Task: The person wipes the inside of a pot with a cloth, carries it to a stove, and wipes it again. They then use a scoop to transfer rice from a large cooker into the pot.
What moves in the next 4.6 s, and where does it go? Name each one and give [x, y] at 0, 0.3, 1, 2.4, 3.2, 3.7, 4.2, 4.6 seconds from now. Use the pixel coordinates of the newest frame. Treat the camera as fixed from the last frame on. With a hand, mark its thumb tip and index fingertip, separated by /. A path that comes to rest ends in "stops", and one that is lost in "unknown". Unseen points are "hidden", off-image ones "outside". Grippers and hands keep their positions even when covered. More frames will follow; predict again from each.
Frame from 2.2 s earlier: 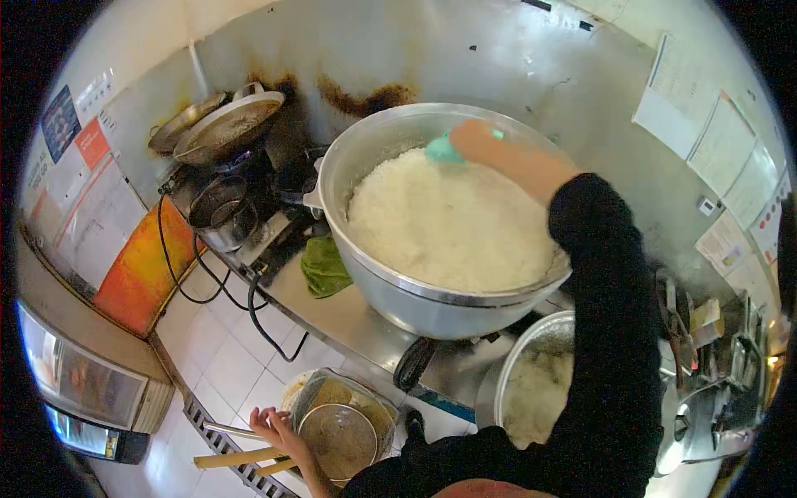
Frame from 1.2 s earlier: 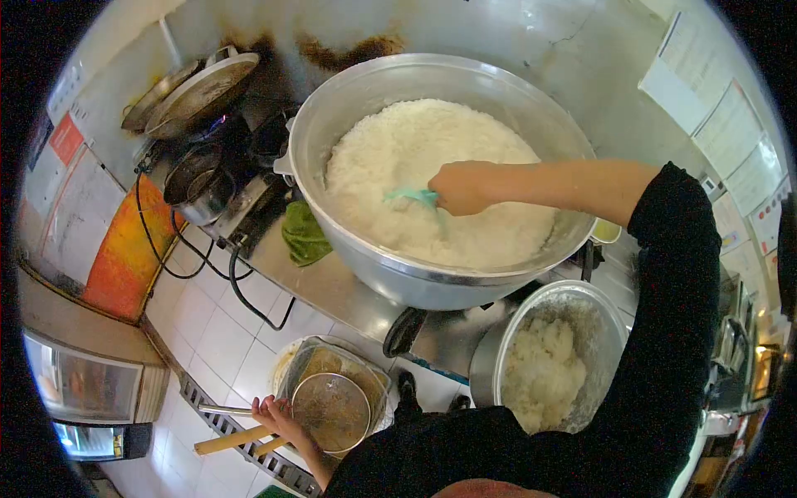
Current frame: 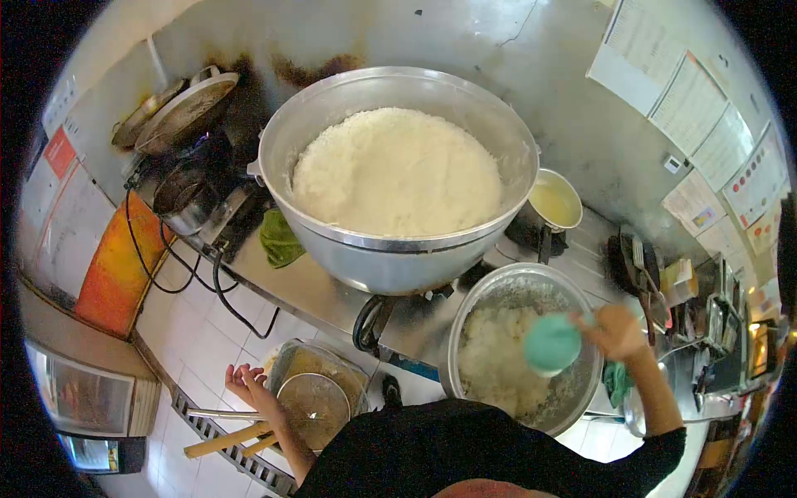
teal plastic scoop: [554, 342] [491, 123] [438, 152] [421, 175] [551, 345] [528, 110] [502, 154] [502, 168]
left hand: [242, 366]/[230, 363] [236, 366]/[225, 364] [250, 378]/[240, 378] [229, 410]/[217, 410] [251, 372]/[233, 365] [266, 367]/[250, 363] [284, 384]/[268, 384] [286, 381]/[272, 381]
right hand: [596, 314]/[602, 310] [529, 122]/[514, 95] [467, 145]/[467, 142] [442, 183]/[453, 179] [592, 327]/[580, 306] [564, 115]/[562, 103] [519, 140]/[517, 135] [526, 160]/[525, 156]

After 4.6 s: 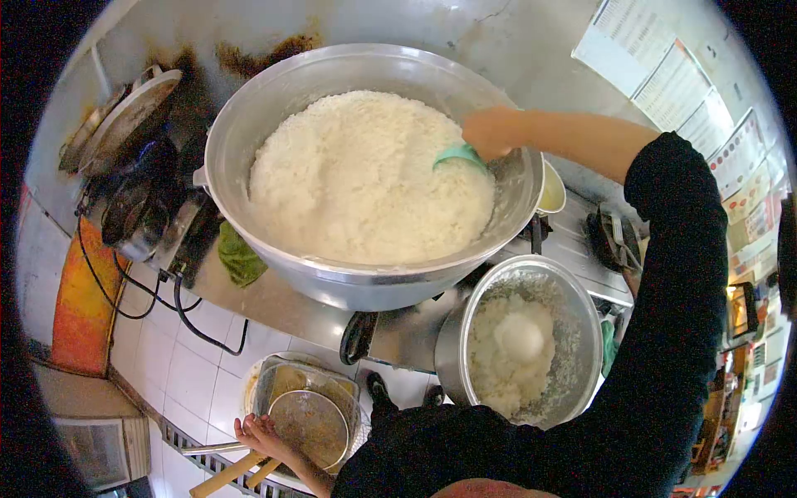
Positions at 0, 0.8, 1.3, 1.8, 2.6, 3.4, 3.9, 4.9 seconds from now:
teal plastic scoop: [461, 157] [394, 204] [487, 110] [545, 218] [387, 142] [340, 195] [312, 207] [586, 266]
left hand: [247, 416]/[234, 416] [217, 424]/[206, 423] [197, 433]/[189, 430] [220, 383]/[210, 375] [226, 402]/[220, 399] [232, 391]/[225, 387] [209, 394]/[201, 390] [341, 368]/[344, 363]
right hand: [490, 146]/[489, 141] [422, 202]/[432, 192] [509, 140]/[508, 139] [601, 199]/[590, 142] [418, 139]/[421, 139] [364, 190]/[375, 186] [334, 216]/[356, 212] [625, 260]/[637, 222]

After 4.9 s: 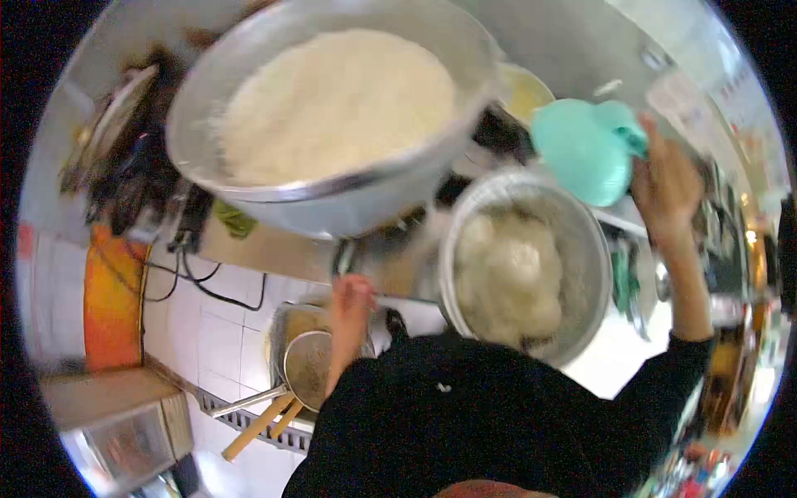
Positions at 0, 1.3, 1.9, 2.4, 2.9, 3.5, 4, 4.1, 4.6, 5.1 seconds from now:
teal plastic scoop: [588, 149] [269, 127] [277, 135] [510, 28] [573, 165] [255, 71] [257, 110] [257, 120] [291, 77] [329, 90]
left hand: [361, 285]/[363, 281] [450, 304]/[442, 302] [444, 301]/[441, 301] [449, 315]/[444, 316] [447, 318]/[444, 319] [445, 316]/[445, 315] [441, 315]/[440, 309] [439, 314]/[438, 309] [384, 313]/[388, 324] [310, 375]/[323, 387]
right hand: [626, 146]/[631, 105] [294, 115]/[303, 107] [299, 136]/[320, 133] [531, 58]/[523, 65] [615, 158]/[610, 121] [279, 54]/[279, 53] [278, 97]/[288, 91] [279, 110]/[290, 103] [320, 73]/[334, 74] [357, 82]/[361, 79]

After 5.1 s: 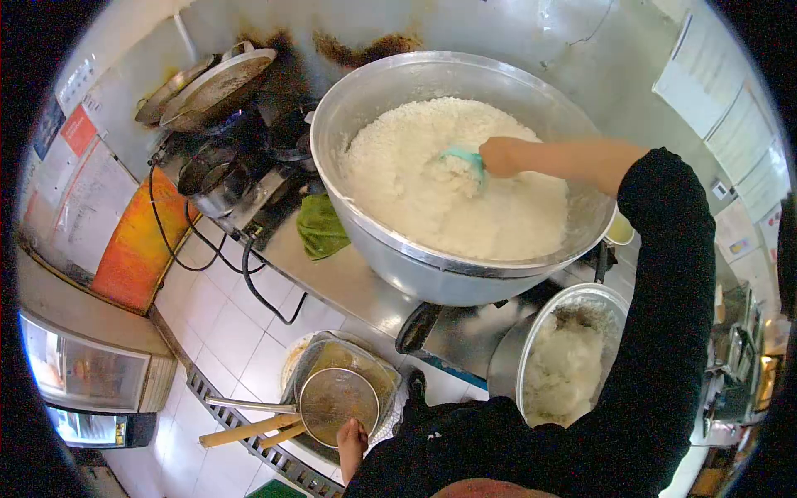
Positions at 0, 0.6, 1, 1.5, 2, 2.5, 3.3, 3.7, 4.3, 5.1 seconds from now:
teal plastic scoop: [464, 161] [447, 204] [472, 199] [685, 259] [654, 344] [516, 96] [457, 112] [458, 141] [445, 181] [458, 208]
left hand: [352, 414]/[360, 429] [349, 409]/[358, 422] [336, 401]/[346, 415] [379, 384]/[383, 398] [463, 365]/[461, 370] [401, 365]/[403, 373] [358, 376]/[361, 390] [348, 383]/[353, 397] [331, 409]/[341, 421] [322, 403]/[331, 413]
right hand: [493, 164]/[496, 161] [467, 212]/[478, 209] [493, 209]/[498, 212] [686, 272]/[680, 253] [677, 361]/[683, 333] [554, 98]/[547, 76] [486, 112]/[486, 111] [489, 144]/[487, 144] [477, 175]/[480, 173] [478, 219]/[489, 220]

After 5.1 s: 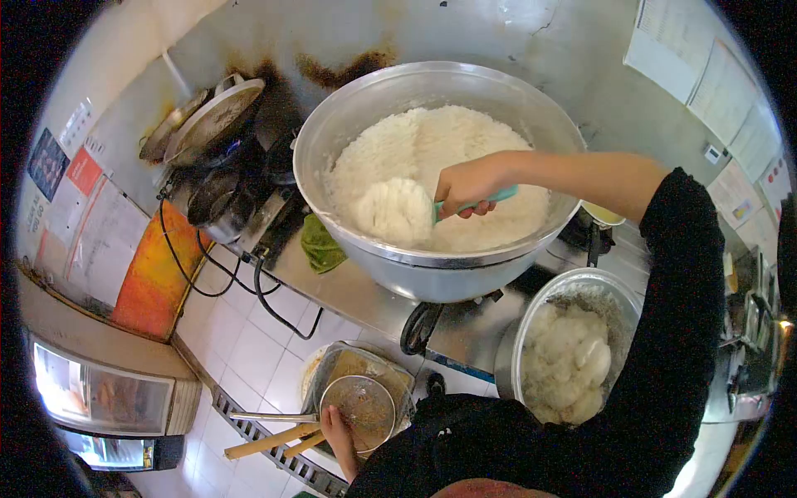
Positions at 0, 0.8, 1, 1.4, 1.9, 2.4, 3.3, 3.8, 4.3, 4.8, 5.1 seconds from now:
teal plastic scoop: [427, 209] [602, 362] [644, 344] [664, 269] [484, 149] [486, 193] [455, 215] [457, 203] [677, 231] [639, 349] [552, 393]
left hand: [329, 403]/[338, 412] [396, 365]/[398, 379] [399, 362]/[401, 375] [378, 366]/[383, 372] [343, 368]/[340, 364] [350, 370]/[350, 367] [340, 369]/[341, 368] [332, 372]/[333, 371] [346, 388]/[344, 383] [444, 408]/[441, 401] [436, 430]/[431, 424]
right hand: [447, 216]/[458, 216] [641, 363]/[637, 341] [672, 355]/[673, 328] [697, 281]/[696, 251] [503, 133]/[499, 130] [510, 186]/[518, 180] [483, 213]/[498, 208] [485, 210]/[492, 211] [670, 238]/[664, 219] [669, 345]/[665, 325] [584, 374]/[577, 364]

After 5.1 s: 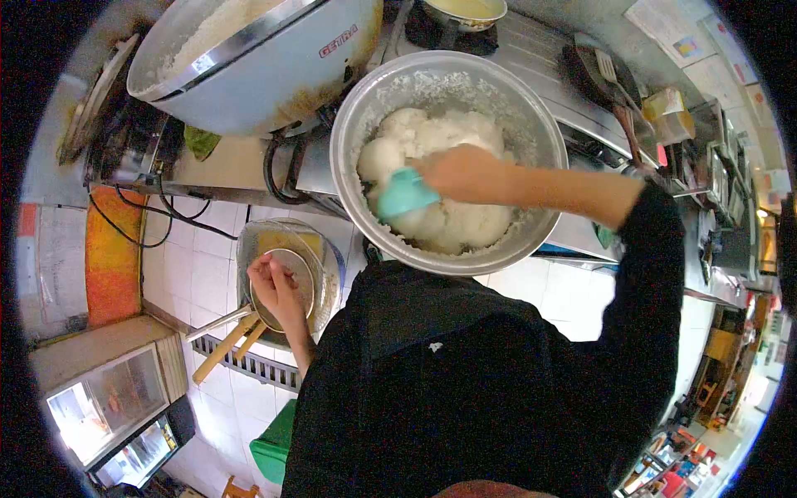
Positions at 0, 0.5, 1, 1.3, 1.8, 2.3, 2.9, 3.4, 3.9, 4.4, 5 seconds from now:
teal plastic scoop: [407, 194] [470, 120] [499, 155] [520, 184] outside outside [304, 24] [290, 28] [228, 12] [439, 48] outside
left hand: [273, 258]/[271, 253] [272, 263]/[269, 258] [278, 265]/[274, 261] [279, 241]/[276, 236] [284, 152]/[280, 149] [248, 194]/[245, 196] [229, 213]/[229, 216] [224, 213]/[224, 215] [215, 221]/[218, 223] [217, 229]/[218, 227] [197, 235]/[197, 234]
right hand: [447, 165]/[434, 154] [498, 109]/[500, 106] [557, 132]/[518, 107] [568, 168]/[530, 148] outside outside [318, 3]/outside [305, 7]/outside [247, 10]/outside [492, 55]/[472, 21] outside

